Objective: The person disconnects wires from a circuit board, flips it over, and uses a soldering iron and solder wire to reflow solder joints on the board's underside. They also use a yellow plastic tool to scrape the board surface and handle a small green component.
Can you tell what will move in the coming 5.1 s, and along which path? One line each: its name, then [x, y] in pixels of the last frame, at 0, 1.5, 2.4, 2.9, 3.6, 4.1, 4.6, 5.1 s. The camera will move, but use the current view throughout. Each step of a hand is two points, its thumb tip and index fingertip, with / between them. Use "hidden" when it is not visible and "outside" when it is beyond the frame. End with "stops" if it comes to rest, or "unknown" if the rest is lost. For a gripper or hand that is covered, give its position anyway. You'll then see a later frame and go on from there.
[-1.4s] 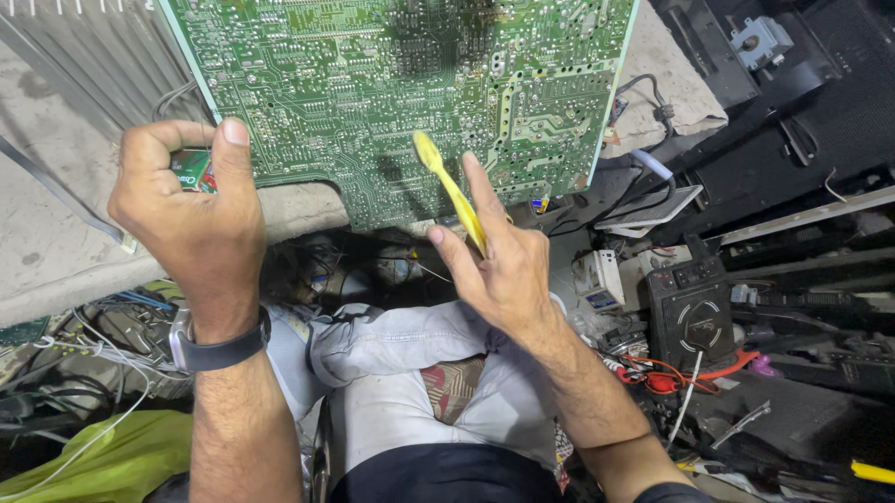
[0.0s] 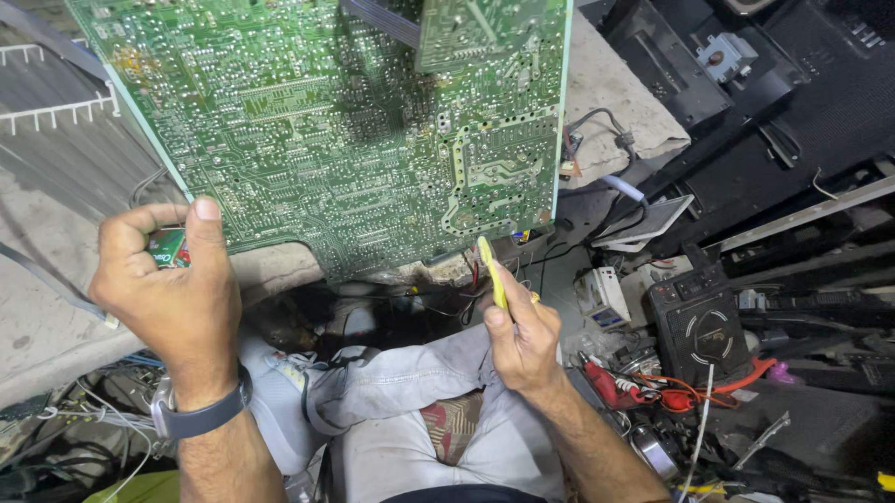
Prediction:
yellow toothbrush: [496, 282] [609, 80] [609, 80] [609, 80] [609, 80] [609, 80] hidden hidden
small green pack with solder wire: [169, 249] [169, 263] [441, 404] [414, 417] [378, 445] [389, 457] [382, 455] [382, 458]
left hand: [204, 206]/[180, 217] [122, 248]/[147, 255] [471, 393]/[463, 393] [443, 400]/[436, 396] [403, 426]/[398, 424] [411, 442]/[409, 441] [405, 441]/[403, 441] [394, 435]/[395, 441]
right hand: [493, 307]/[500, 262] [658, 95]/[699, 63] [482, 379]/[481, 381] [466, 385]/[467, 387] [660, 194]/[627, 197] [659, 189]/[643, 176] [652, 211]/[639, 190] [602, 201]/[604, 206]

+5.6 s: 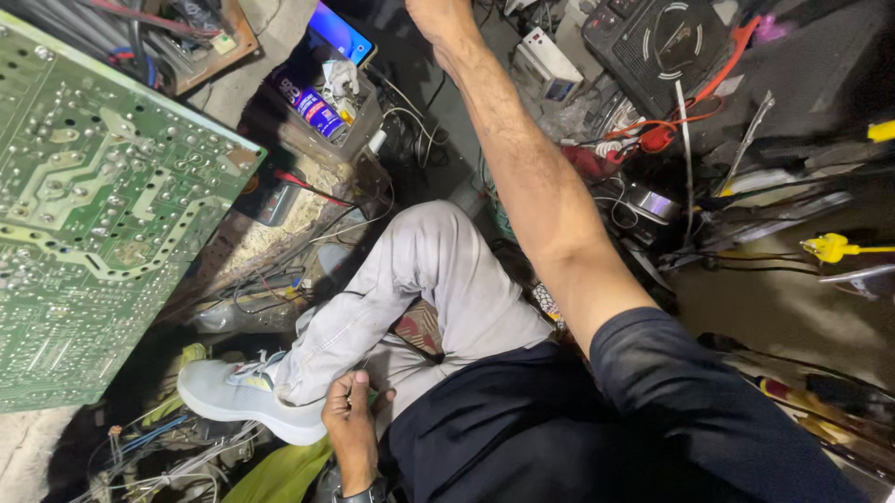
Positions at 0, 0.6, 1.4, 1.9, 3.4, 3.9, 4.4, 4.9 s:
small green pack with solder wire: [366, 397] [374, 386] [371, 387] [371, 392] hidden hidden hidden [325, 385]
blue-handled soldering iron: outside outside outside [534, 112] [452, 184] [445, 213] [451, 203] [459, 226]
left hand: [359, 375]/[370, 378] [364, 366]/[374, 367] [361, 366]/[372, 367] [361, 369]/[372, 370] outside unknown
right hand: outside/[398, 4] outside outside [586, 91]/[555, 105] [478, 148]/[471, 169] [470, 187]/[472, 197] [480, 173]/[469, 179] [474, 280]/[511, 219]

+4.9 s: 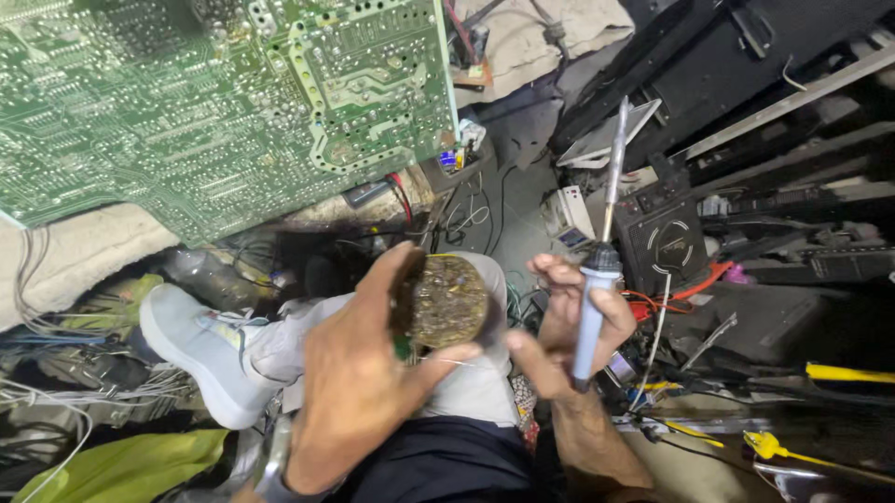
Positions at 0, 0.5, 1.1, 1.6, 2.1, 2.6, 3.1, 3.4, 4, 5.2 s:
small green pack with solder wire: [403, 345] [352, 373] [317, 392] [305, 413] [304, 414] [303, 413] [303, 411] [306, 426] [308, 401] [131, 265]
blue-handled soldering iron: [601, 268] [625, 235] [702, 31] outside [640, 87] [620, 185] [775, 89] [700, 15] [749, 22] [482, 197]
round yellow flux tin: [447, 302] [511, 253] [589, 44] [585, 14] [583, 7] stops
left hand: [468, 355]/[394, 245] [530, 325]/[449, 174] [364, 384]/[324, 340] [342, 403]/[304, 372] [340, 408]/[308, 376] [343, 408]/[311, 381] [334, 411]/[315, 380] [302, 399]/[308, 397] [315, 374]/[323, 379] [166, 223]/[141, 231]
right hand: [536, 329]/[598, 293] [565, 281]/[614, 237] [575, 77]/[696, 44] [576, 54]/outside [549, 95]/[618, 82] [533, 194]/[600, 187] [741, 128]/[779, 109] [725, 1]/[731, 11] [776, 34]/[767, 27] [506, 209]/[506, 191]

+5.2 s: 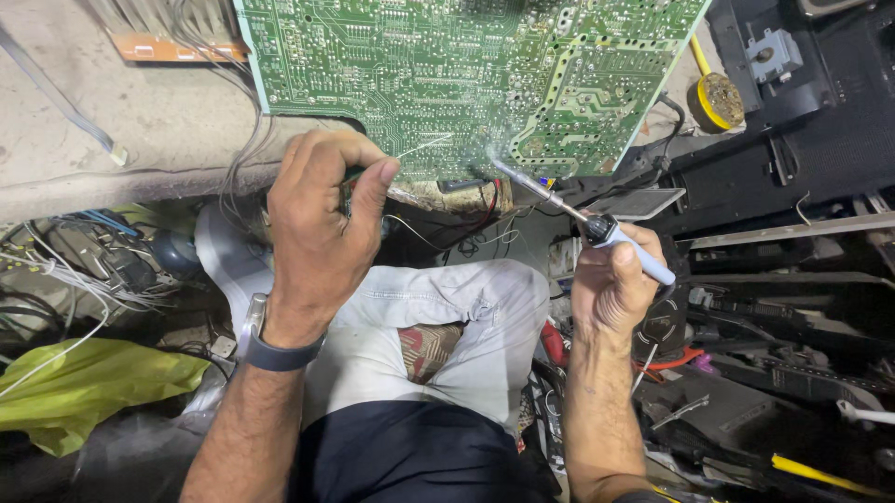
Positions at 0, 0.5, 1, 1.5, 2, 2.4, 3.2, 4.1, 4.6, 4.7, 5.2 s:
small green pack with solder wire: [351, 189] [357, 194] [251, 175] [248, 189] [306, 140] [305, 144] [316, 144] [324, 140] [318, 142] [319, 142] [325, 146]
blue-handled soldering iron: [604, 231] [601, 215] [584, 189] [557, 179] [583, 154] [583, 139] [586, 117] [586, 117] [590, 128] [588, 127] [583, 125]
left hand: [394, 163]/[373, 163] [393, 172]/[377, 170] [296, 127]/[279, 132] [301, 148]/[282, 153] [349, 103]/[334, 108] [341, 99]/[322, 92] [351, 104]/[329, 97] [356, 98]/[335, 91] stops
right hand: [629, 248]/[623, 232] [623, 227]/[619, 213] [606, 207]/[601, 193] [580, 200]/[581, 176] [616, 169]/[601, 163] [616, 144]/[610, 138] [629, 112]/[619, 130] [624, 111]/[617, 128] [630, 121]/[623, 140] [628, 122]/[623, 141] [622, 120]/[613, 133]

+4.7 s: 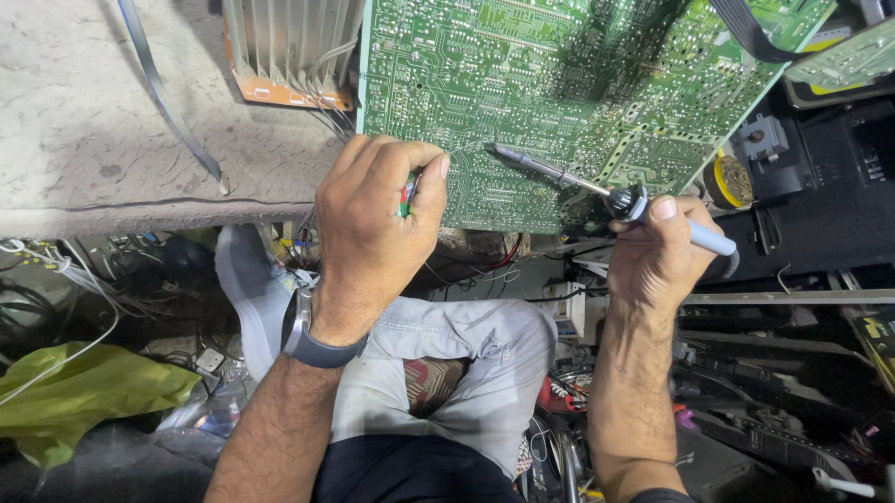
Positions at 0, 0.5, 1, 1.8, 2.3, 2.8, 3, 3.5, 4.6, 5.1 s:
small green pack with solder wire: [407, 197] [411, 201] [418, 196] [416, 199] [418, 198] [421, 196] [424, 194] [406, 221] hidden hidden
blue-handled soldering iron: [631, 203] [628, 201] [629, 203] [628, 204] [625, 208] [619, 245] [614, 247] [692, 284] [656, 282] [645, 265]
left hand: [444, 163]/[430, 159] [447, 163]/[433, 158] [450, 161]/[436, 158] [449, 163]/[436, 160] [452, 162]/[438, 161] [452, 162]/[441, 160] [453, 162]/[440, 159] [455, 195]/[440, 196] [526, 240]/[529, 235] [521, 222]/[523, 219]
right hand: [671, 205]/[660, 219] [666, 203]/[653, 211] [664, 207]/[653, 213] [664, 207]/[655, 214] [668, 212]/[652, 223] [653, 251]/[638, 262] [650, 253]/[636, 267] [734, 305]/[695, 298] [676, 296]/[674, 283] [672, 275]/[662, 271]

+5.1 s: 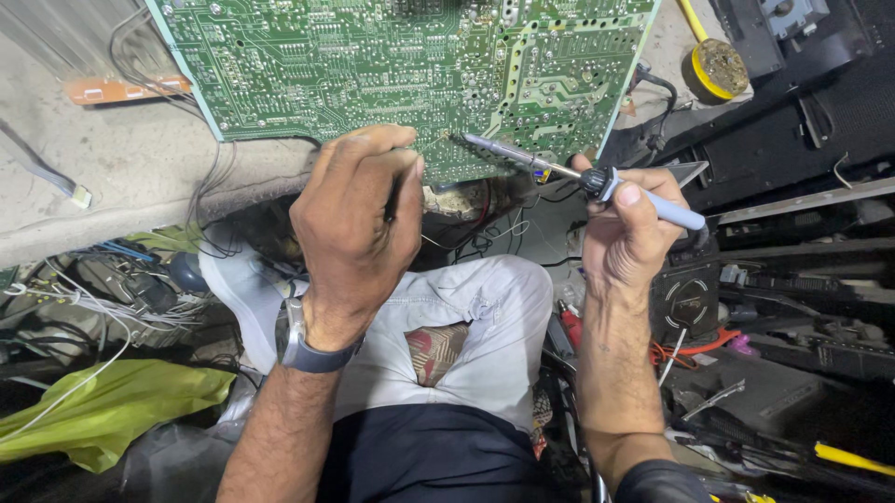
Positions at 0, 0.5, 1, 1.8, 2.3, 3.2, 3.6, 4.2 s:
blue-handled soldering iron: [603, 183] [600, 169] [625, 111] [638, 120] [620, 133] [612, 175] [613, 172] [620, 176]
right hand: [631, 188]/[626, 185] [629, 173]/[626, 173] [664, 95]/[660, 108] [676, 103]/[677, 123] [656, 118]/[656, 135] [645, 172]/[637, 182] [645, 168]/[639, 181] [658, 167]/[648, 182]

